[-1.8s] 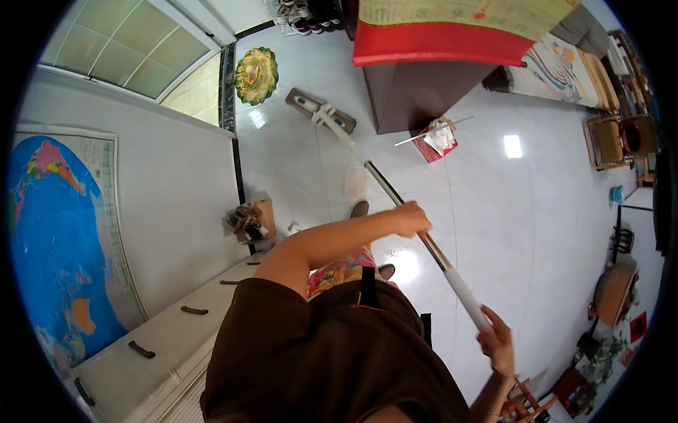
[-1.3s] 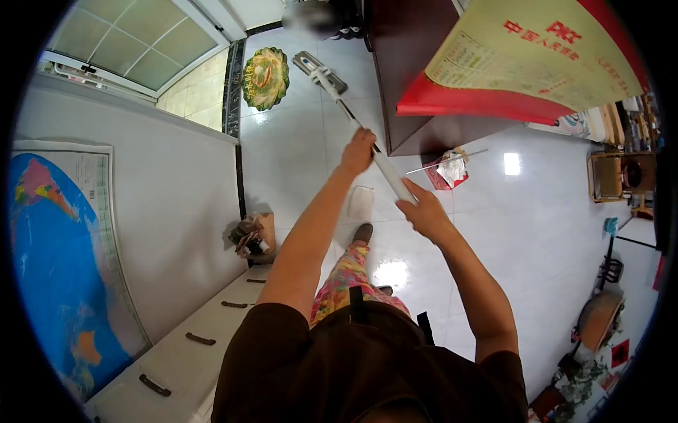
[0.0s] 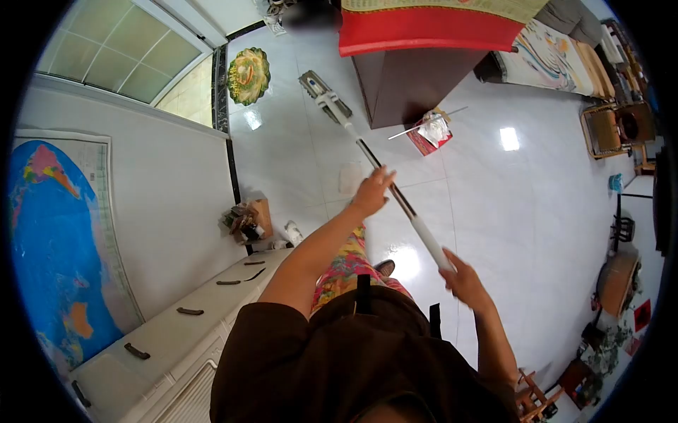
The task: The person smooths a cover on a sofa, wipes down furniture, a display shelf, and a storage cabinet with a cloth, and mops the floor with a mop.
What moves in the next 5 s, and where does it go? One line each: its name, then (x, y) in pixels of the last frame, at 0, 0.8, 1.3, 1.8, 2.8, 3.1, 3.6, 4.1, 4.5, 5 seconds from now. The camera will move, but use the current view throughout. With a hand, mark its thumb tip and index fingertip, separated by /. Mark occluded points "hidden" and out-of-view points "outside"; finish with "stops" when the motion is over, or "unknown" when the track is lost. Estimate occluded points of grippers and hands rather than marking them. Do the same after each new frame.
flat mop with white and steel handle: (369, 154) (339, 110) (384, 167) (437, 277) (362, 223) (411, 261) (509, 292) (435, 261) (334, 219) (297, 211)
translucent pinkish plastic wrapper: (351, 178) (351, 178) (351, 178) (351, 178) (351, 178) (351, 178) (482, 277) (478, 238) stops
left hand: (386, 198)/(394, 172) (340, 136)/(340, 121) (392, 201)/(396, 192) (432, 298)/(433, 292) (374, 227)/(379, 219) (428, 258)/(431, 254) (524, 306)/(526, 303) (451, 271)/(451, 267) (325, 209)/(324, 197) (293, 204)/(293, 196)
right hand: (442, 272)/(445, 251) (365, 195)/(367, 185) (433, 288)/(429, 271) (469, 388)/(476, 368) (483, 305)/(468, 284) (536, 332)/(524, 319) (588, 377)/(593, 360) (541, 346)/(544, 328) (387, 276)/(384, 259) (344, 256)/(341, 252)

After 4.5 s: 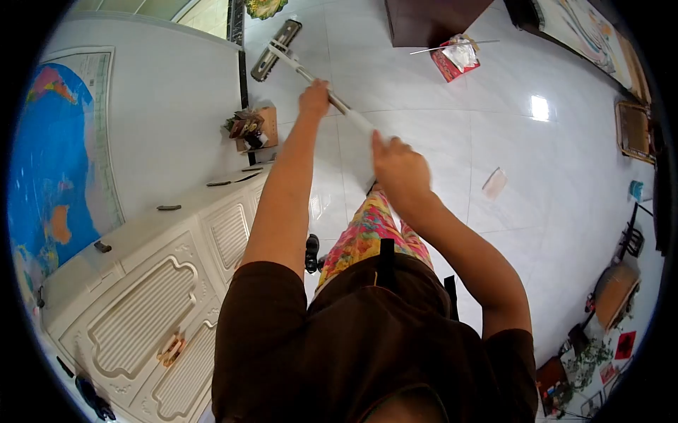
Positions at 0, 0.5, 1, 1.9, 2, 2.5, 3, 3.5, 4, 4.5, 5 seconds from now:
flat mop with white and steel handle: (331, 97) (290, 87) (294, 109) (477, 236) (491, 253) (504, 245) (443, 113) (433, 101) (442, 169) (491, 263) (514, 301)
left hand: (326, 98)/(327, 85) (291, 90)/(292, 81) (333, 129)/(332, 117) (503, 259)/(509, 248) (514, 276)/(521, 266) (513, 260)/(522, 257) (444, 133)/(445, 124) (444, 140)/(449, 131) (445, 204)/(449, 201) (495, 296)/(501, 289) (518, 315)/(518, 309)
right hand: (383, 159)/(381, 135) (333, 128)/(329, 122) (400, 185)/(387, 171) (549, 343)/(556, 333) (555, 356)/(566, 345) (550, 350)/(563, 335) (499, 221)/(507, 203) (478, 209)/(485, 190) (474, 276)/(482, 256) (512, 349)/(518, 339) (535, 378)/(542, 370)

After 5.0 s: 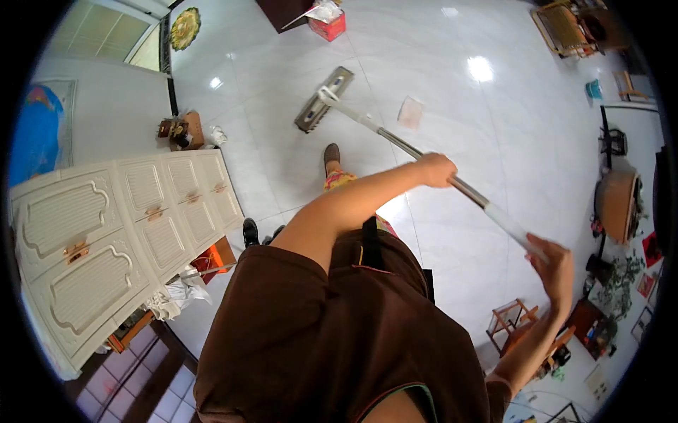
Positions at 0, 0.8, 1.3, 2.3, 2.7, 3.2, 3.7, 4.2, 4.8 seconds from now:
flat mop with white and steel handle: (403, 145) (338, 95) (467, 76) (323, 158) (411, 176) (374, 209) (344, 289) (336, 291) (302, 300)
black shoe: (274, 236) (274, 236) (274, 236) (274, 236) (274, 236) (274, 236) (287, 314) (281, 319) (275, 342)
left hand: (448, 186)/(445, 179) (367, 120)/(370, 111) (504, 112)/(508, 108) (345, 161)/(342, 156) (441, 167)/(439, 161) (413, 186)/(409, 185) (376, 246)/(370, 244) (364, 249)/(360, 246) (329, 250)/(327, 246)
right hand: (528, 257)/(531, 234) (486, 123)/(480, 110) (620, 143)/(617, 132) (455, 148)/(446, 134) (564, 163)/(560, 149) (541, 177)/(538, 159) (447, 248)/(440, 235) (432, 266)/(429, 251) (448, 313)/(437, 306)

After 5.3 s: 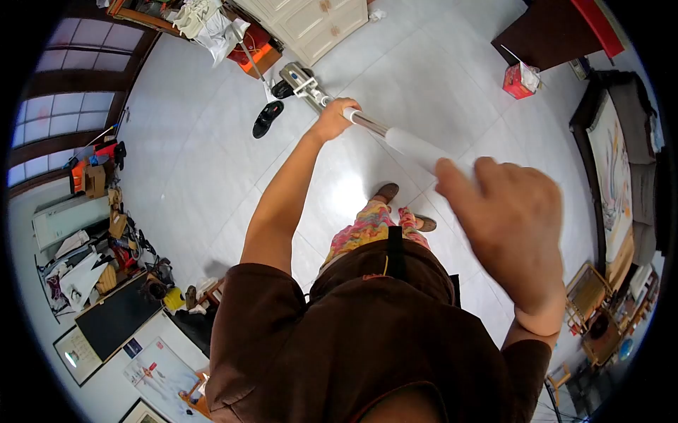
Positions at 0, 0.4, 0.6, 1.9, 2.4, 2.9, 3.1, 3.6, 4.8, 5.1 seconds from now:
flat mop with white and steel handle: (352, 114) (331, 160) (347, 175) (331, 175) (349, 115) (330, 135) (336, 134) (318, 107) (309, 154) (303, 138)
black shoe: (286, 87) (297, 92) (300, 88) (283, 102) (283, 102) (266, 107) (263, 105) (263, 105) (257, 101) (252, 100)
black shoe: (267, 118) (267, 118) (267, 118) (267, 118) (267, 118) (257, 129) (254, 126) (254, 126) (248, 128) (243, 127)
left hand: (356, 120)/(358, 114) (369, 174)/(366, 167) (390, 195)/(385, 187) (385, 195)/(381, 186) (388, 137)/(387, 127) (360, 159)/(360, 153) (362, 157)/(365, 151) (335, 131)/(336, 123) (334, 166)/(336, 167) (326, 147)/(328, 145)
right hand: (459, 191)/(459, 177) (500, 205)/(509, 193) (536, 226)/(542, 210) (554, 218)/(556, 206) (524, 179)/(528, 165) (466, 216)/(466, 198) (469, 244)/(460, 219) (418, 197)/(411, 176) (432, 218)/(435, 199) (417, 185)/(419, 167)

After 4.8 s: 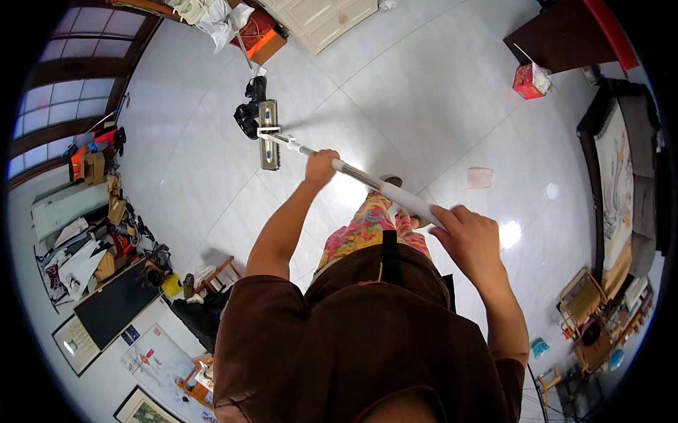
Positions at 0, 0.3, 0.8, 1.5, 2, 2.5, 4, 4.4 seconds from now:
flat mop with white and steel handle: (308, 152) (303, 135) (413, 150) (412, 166) (464, 178) (521, 277) (555, 290) (574, 266)
left hand: (334, 162)/(337, 163) (327, 142)/(330, 140) (445, 176)/(450, 172) (417, 188)/(428, 173) (451, 192)/(457, 190) (501, 296)/(507, 298) (533, 308)/(534, 311) (544, 269)/(546, 271)
right hand: (435, 232)/(440, 212) (421, 197)/(425, 179) (566, 281)/(572, 266) (540, 269)/(549, 259) (541, 292)/(548, 286) (522, 396)/(526, 393) (541, 391)/(541, 391) (568, 352)/(571, 349)

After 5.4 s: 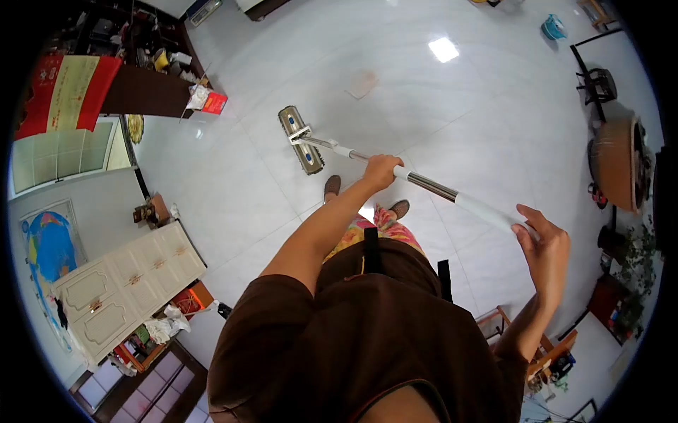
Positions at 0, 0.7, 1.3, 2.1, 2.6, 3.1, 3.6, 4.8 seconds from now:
flat mop with white and steel handle: (363, 158) (469, 157) (460, 83) (549, 94) (557, 82) (594, 76) (595, 49) (588, 29)
translucent pinkish plastic wrapper: (362, 85) (362, 85) (428, 41) (532, 92) stops
left hand: (396, 171)/(400, 167) (477, 182)/(482, 178) (471, 119)/(476, 117) (534, 119)/(535, 119) (538, 109)/(537, 108) (590, 111)/(590, 111) (577, 56)/(579, 56) (577, 49)/(576, 47)
right hand: (514, 228)/(522, 211) (602, 256)/(609, 240) (602, 156)/(605, 139) (627, 159)/(629, 149) (624, 145)/(625, 137) unknown

